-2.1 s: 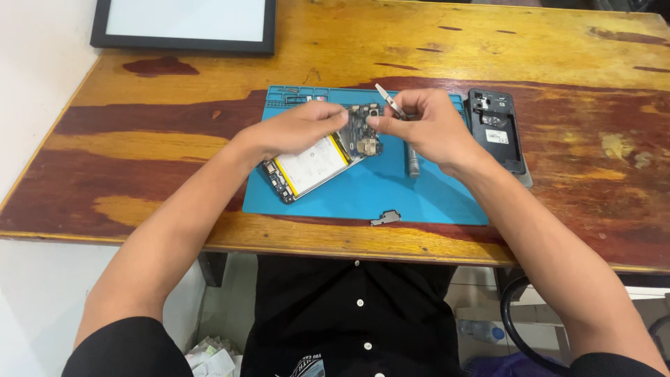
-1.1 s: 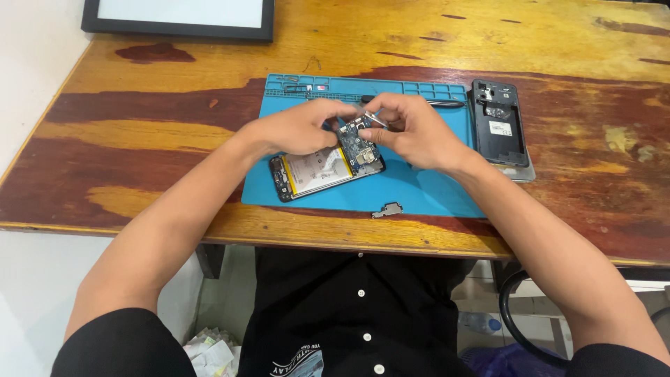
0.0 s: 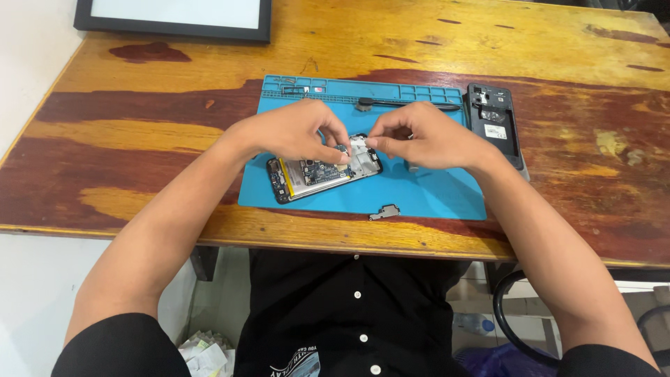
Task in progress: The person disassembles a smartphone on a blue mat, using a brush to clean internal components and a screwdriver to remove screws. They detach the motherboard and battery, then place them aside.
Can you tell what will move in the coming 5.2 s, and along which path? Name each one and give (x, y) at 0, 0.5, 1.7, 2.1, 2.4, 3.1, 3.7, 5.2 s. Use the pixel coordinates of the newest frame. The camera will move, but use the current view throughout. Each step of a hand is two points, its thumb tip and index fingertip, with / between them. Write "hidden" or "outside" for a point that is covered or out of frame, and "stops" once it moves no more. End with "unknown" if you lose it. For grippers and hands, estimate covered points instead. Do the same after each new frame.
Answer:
phone motherboard: (325, 164) (324, 167) (327, 166) (328, 167) (328, 166) (329, 168) (344, 106) (325, 89)
black cleaning brush: (408, 104) (408, 104) (408, 104) (408, 104) (408, 104) (408, 104) (410, 103) (374, 103)
metal tweezers: (375, 138) (364, 145) (367, 138) (360, 140) (359, 141) (358, 148) (437, 101) (400, 126)
left hand: (344, 165)/(345, 158) (334, 169)/(334, 154) (342, 163)/(342, 153) (337, 160)/(340, 149) (341, 161)/(340, 148) (341, 162)/(340, 149) (347, 92)/(346, 87) (312, 45)/(344, 74)
right hand: (371, 146)/(371, 151) (373, 151)/(370, 149) (364, 146)/(367, 149) (353, 149)/(360, 157) (357, 151)/(358, 153) (360, 159)/(365, 159) (434, 111)/(430, 100) (388, 132)/(392, 121)

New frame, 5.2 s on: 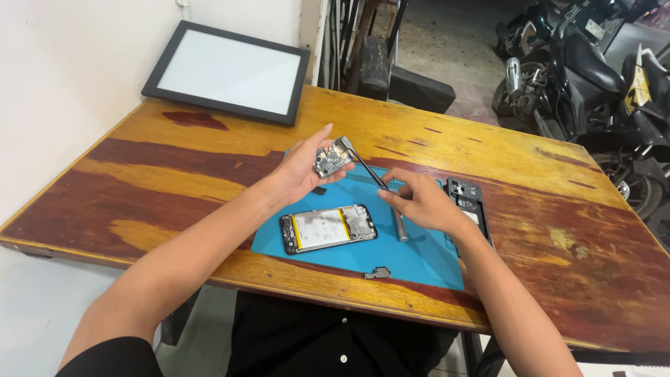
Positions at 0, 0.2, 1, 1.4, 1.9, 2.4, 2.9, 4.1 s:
phone motherboard: (333, 158) (333, 158) (336, 152) (333, 147) (329, 133) (328, 140) (315, 132) (349, 131)
metal tweezers: (389, 193) (384, 194) (377, 193) (375, 194) (377, 192) (381, 189) (378, 191) (391, 180)
left hand: (328, 126)/(348, 148) (341, 133)/(349, 147) (337, 126)/(354, 139) (340, 130)/(348, 133) (336, 128)/(341, 111) (339, 126)/(345, 132) (338, 127)/(338, 128) (351, 124)/(370, 113)
right hand: (380, 196)/(383, 189) (377, 198)/(377, 187) (369, 193)/(378, 197) (368, 194)/(378, 199) (370, 192)/(381, 200) (372, 189)/(381, 199) (370, 191)/(382, 197) (387, 181)/(387, 190)

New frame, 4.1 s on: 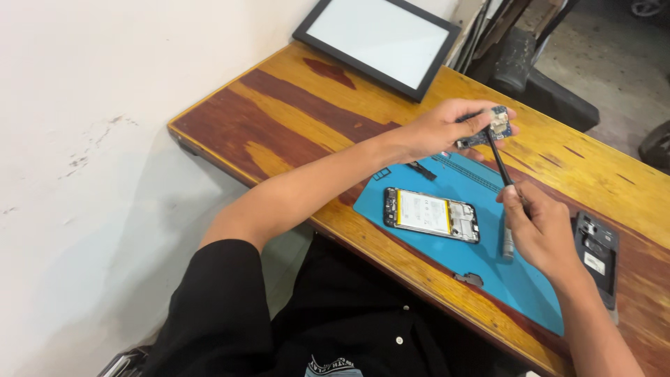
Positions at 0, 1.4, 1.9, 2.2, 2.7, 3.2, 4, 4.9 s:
phone motherboard: (485, 127) (475, 110) (485, 130) (481, 129) (465, 113) (457, 125) (478, 122) (480, 113)
black cleaning brush: (502, 171) (491, 169) (492, 173) (490, 177) (488, 172) stops
left hand: (494, 119)/(516, 113) (488, 124)/(503, 92) (489, 128)/(510, 111) (491, 139)/(508, 111) (487, 134)/(486, 104) (479, 136)/(477, 129) (483, 133)/(487, 115) (486, 134)/(484, 92)

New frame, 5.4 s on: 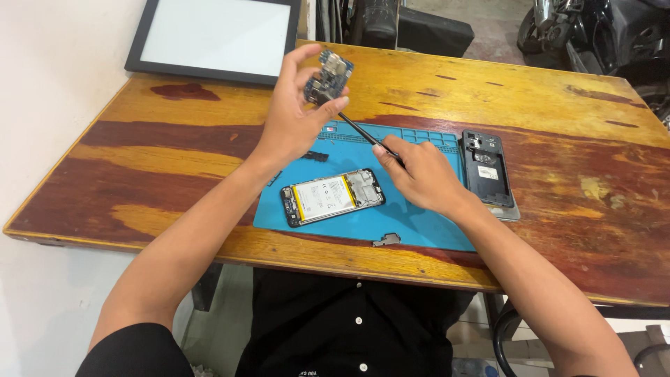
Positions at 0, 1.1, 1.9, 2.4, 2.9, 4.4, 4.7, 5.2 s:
phone motherboard: (329, 79) (332, 100) (333, 103) (333, 102) (336, 102) (318, 93) (322, 91) (334, 105)
black cleaning brush: (364, 134) (363, 142) (362, 143) (362, 143) (357, 147) (364, 122) (368, 116) (375, 119)
metal tweezers: (383, 150) (381, 154) (379, 155) (380, 157) (377, 158) (387, 140) (391, 133) (391, 134)
left hand: (345, 102)/(321, 48) (343, 116)/(337, 81) (344, 116)/(339, 82) (344, 117)/(338, 81) (336, 93)/(335, 74) (317, 71)/(324, 68) (323, 73)/(331, 70) (339, 84)/(344, 82)
right hand: (376, 150)/(388, 162) (374, 155)/(389, 169) (373, 155)/(389, 170) (373, 157)/(387, 169) (369, 157)/(381, 169) (380, 140)/(390, 157) (386, 133)/(395, 149) (385, 134)/(396, 151)

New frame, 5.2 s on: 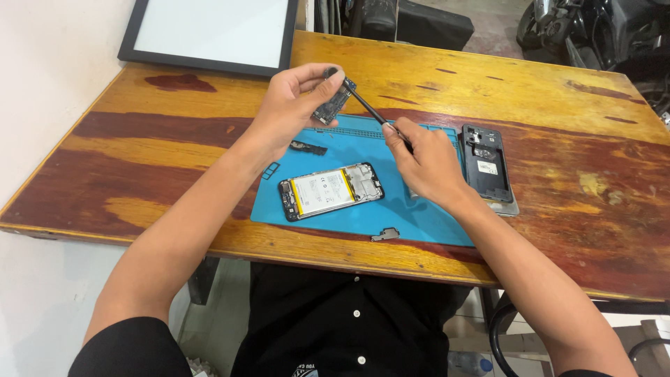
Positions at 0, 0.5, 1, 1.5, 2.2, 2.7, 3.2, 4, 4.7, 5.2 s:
phone motherboard: (333, 97) (317, 90) (336, 90) (325, 89) (332, 93) (316, 77) (333, 87) (333, 86) (322, 70) (335, 89)
black cleaning brush: (375, 113) (366, 113) (370, 118) (368, 116) (368, 120) (365, 116) (365, 124) (364, 124) (358, 124) (361, 132)
metal tweezers: (390, 128) (388, 133) (388, 134) (387, 133) (384, 136) (382, 136) (381, 139) stops
left hand: (339, 76)/(344, 74) (339, 76)/(334, 78) (336, 77)/(346, 64) (340, 76)/(341, 75) (337, 78)/(346, 72) (338, 79)/(328, 57) (335, 84)/(344, 61) (338, 89)/(325, 39) (332, 91)/(317, 25) (340, 89)/(333, 36)
right hand: (385, 128)/(396, 145) (381, 134)/(392, 150) (380, 133)/(391, 150) (380, 134)/(388, 150) (378, 137)/(390, 151) (377, 137)/(391, 151) (376, 141)/(386, 152) (376, 143)/(385, 152) (373, 145)/(384, 155) (374, 146)/(376, 156)

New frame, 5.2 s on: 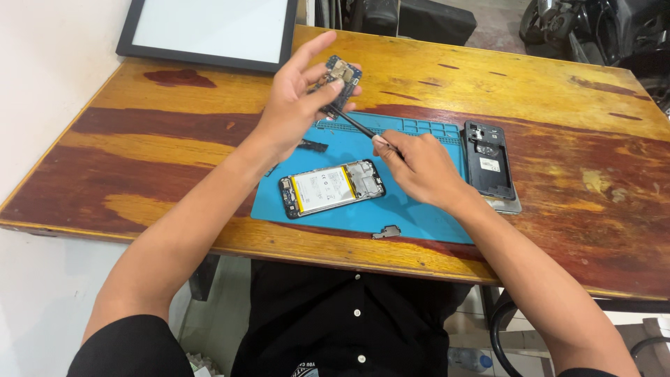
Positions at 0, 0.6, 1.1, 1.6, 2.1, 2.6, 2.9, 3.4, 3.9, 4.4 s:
phone motherboard: (337, 85) (323, 85) (326, 89) (337, 104) (318, 85) (329, 93) (318, 90) (342, 104) (356, 129) (375, 133)
black cleaning brush: (363, 129) (355, 134) (355, 134) (362, 135) (352, 131) (358, 132) (349, 143) (395, 127) stops
metal tweezers: (381, 140) (377, 146) (377, 146) (378, 144) (376, 144) (379, 144) (373, 153) (406, 132) (406, 138) (396, 138)
left hand: (342, 85)/(335, 31) (319, 61)/(331, 48) (324, 66)/(337, 58) (340, 79)/(349, 76) (313, 56)/(321, 50) (328, 68)/(336, 64) (318, 66)/(325, 60) (349, 105)/(353, 97) (356, 131)/(360, 121) (358, 128)/(361, 117)
right hand: (376, 143)/(378, 153) (370, 148)/(380, 160) (370, 148)/(382, 160) (372, 147)/(382, 159) (372, 147)/(382, 159) (372, 145)/(385, 159) (365, 155)/(374, 163) (397, 137)/(410, 139) (392, 149)/(407, 145) (379, 148)/(387, 143)

